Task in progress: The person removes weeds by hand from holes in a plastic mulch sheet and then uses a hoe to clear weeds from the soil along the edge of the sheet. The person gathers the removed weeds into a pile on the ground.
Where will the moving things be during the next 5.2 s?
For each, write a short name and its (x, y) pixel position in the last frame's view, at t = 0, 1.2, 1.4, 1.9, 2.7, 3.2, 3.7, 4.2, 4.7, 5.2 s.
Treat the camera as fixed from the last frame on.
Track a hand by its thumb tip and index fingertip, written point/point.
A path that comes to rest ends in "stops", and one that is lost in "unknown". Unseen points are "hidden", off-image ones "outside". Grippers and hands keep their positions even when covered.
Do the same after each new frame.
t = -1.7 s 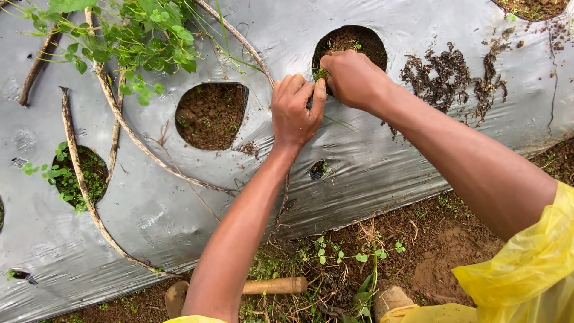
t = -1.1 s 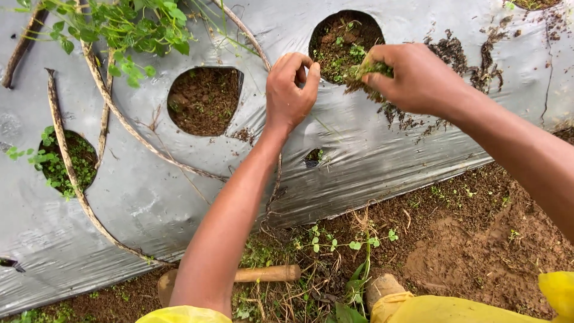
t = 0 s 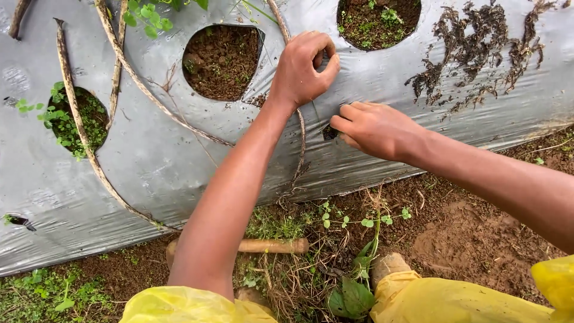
small handful of weed sprouts: (375, 27) (375, 27) outside outside (389, 16) (392, 1) (374, 24) (377, 23) (366, 31) (354, 24)
right hand: (347, 139)/(346, 128) (386, 9)/outside (366, 8)/(375, 7) outside (400, 24)/(398, 32) (385, 8)/(377, 11) (376, 32)/(366, 25) (377, 32)/(367, 16) (371, 33)/(367, 34) (344, 40)/(347, 14)

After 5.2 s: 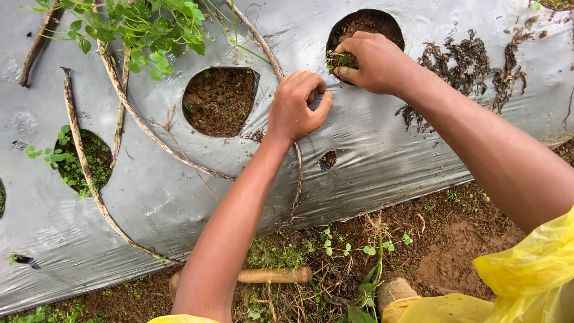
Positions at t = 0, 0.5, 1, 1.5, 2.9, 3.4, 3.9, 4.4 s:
small handful of weed sprouts: (343, 61) (338, 62) (381, 49) (356, 71) (377, 77) (392, 14) (382, 62) (376, 56)
right hand: (336, 74)/(337, 49) (337, 66)/(334, 62) (374, 52)/(378, 57) (358, 79)/(347, 64) (395, 67)/(387, 78) (382, 20)/(382, 11) (381, 65)/(374, 56) (369, 60)/(383, 63)

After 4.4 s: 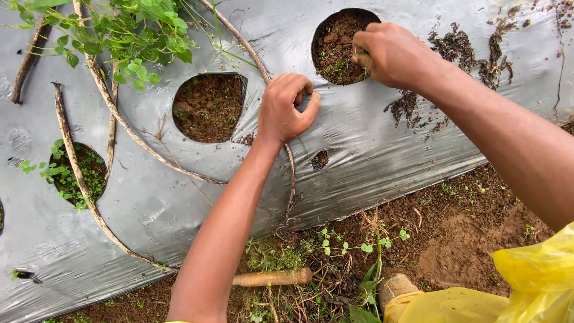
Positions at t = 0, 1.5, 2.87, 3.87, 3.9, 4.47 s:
small handful of weed sprouts: (361, 54) (353, 72) (379, 16) (345, 64) (345, 62) (347, 84)
right hand: (354, 58)/(369, 61) (338, 84)/(339, 74) (364, 24)/(363, 29) (344, 67)/(346, 67) (341, 68)/(344, 67) (335, 86)/(338, 89)

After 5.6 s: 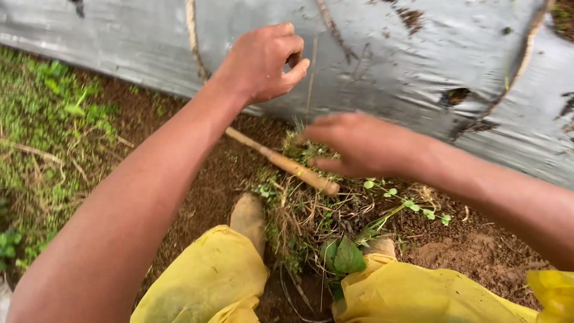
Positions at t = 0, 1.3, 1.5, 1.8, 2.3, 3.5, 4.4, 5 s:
sickle-shaped hoe with wooden handle: (256, 146) (250, 114) (292, 87) (330, 89) (371, 82) (353, 121) (358, 139) (390, 152)
pile of pulled weeds and dry stems: (309, 202) (309, 202) (309, 202) (309, 202) (303, 198) (238, 189) (177, 189) (177, 189)
uprooted broad-leaf plant: (363, 236) (363, 236) (363, 236) (363, 236) (363, 236) (314, 229) (275, 195) (275, 195)
left hand: (305, 61)/(290, 65) (264, 202)/(260, 187) (278, 180)/(270, 149) (311, 179)/(307, 134) (332, 196)/(336, 170) (235, 203)/(264, 200) (330, 245)/(359, 225) (312, 221)/(305, 222)
right hand: (311, 162)/(301, 144) (298, 143)/(294, 126) (316, 135)/(319, 114) (341, 135)/(335, 123) (368, 126)/(357, 106) (341, 149)/(338, 133) (350, 117)/(347, 129) (384, 121)/(379, 136)

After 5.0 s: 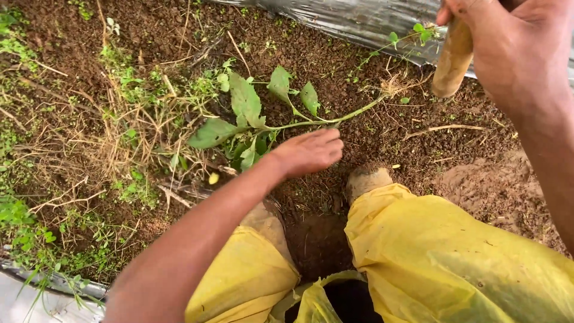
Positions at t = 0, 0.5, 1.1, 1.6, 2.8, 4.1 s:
sickle-shaped hoe with wooden handle: (459, 40) (464, 26) outside outside outside (208, 137)
pile of pulled weeds and dry stems: (152, 126) (152, 126) (152, 126) (152, 126) (152, 126) (127, 131)
uprooted broad-leaf plant: (280, 126) (216, 87) (198, 84) (190, 78) (190, 78) (169, 98)
left hand: (324, 153)/(315, 156) (230, 137)/(235, 114) (223, 90)/(236, 77) (303, 30)/(341, 20) (94, 118)/(96, 119) (160, 167)/(120, 168)
right hand: outside/(449, 12) outside outside outside (307, 28)/(306, 30) (213, 155)/(214, 148)

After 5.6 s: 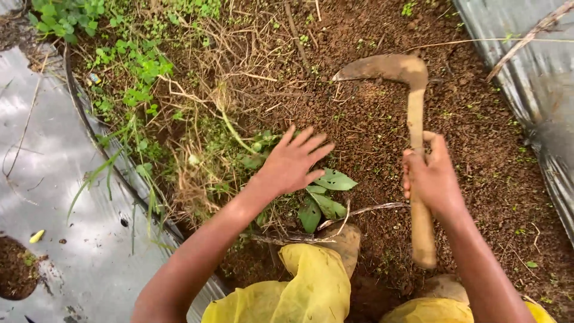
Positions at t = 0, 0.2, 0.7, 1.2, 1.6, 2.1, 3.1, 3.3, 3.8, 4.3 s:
sickle-shaped hoe with wooden handle: (415, 130) (413, 131) (459, 108) outside outside outside outside outside outside outside
uprooted broad-leaf plant: (256, 153) (251, 160) (239, 180) (240, 178) (254, 178) (251, 179) (241, 172) (244, 174) (262, 174) (262, 174)
left hand: (324, 172)/(329, 148) (307, 181)/(314, 166) (282, 202)/(279, 203) (291, 221)/(287, 189) (307, 236)/(323, 206) (343, 238)/(345, 224) (281, 206)/(279, 204) (271, 221)/(271, 215) (315, 122)/(316, 118) outside
right hand: (410, 155)/(413, 139) (408, 160)/(413, 143) (453, 141)/(454, 119) (572, 25)/outside outside outside outside outside outside outside

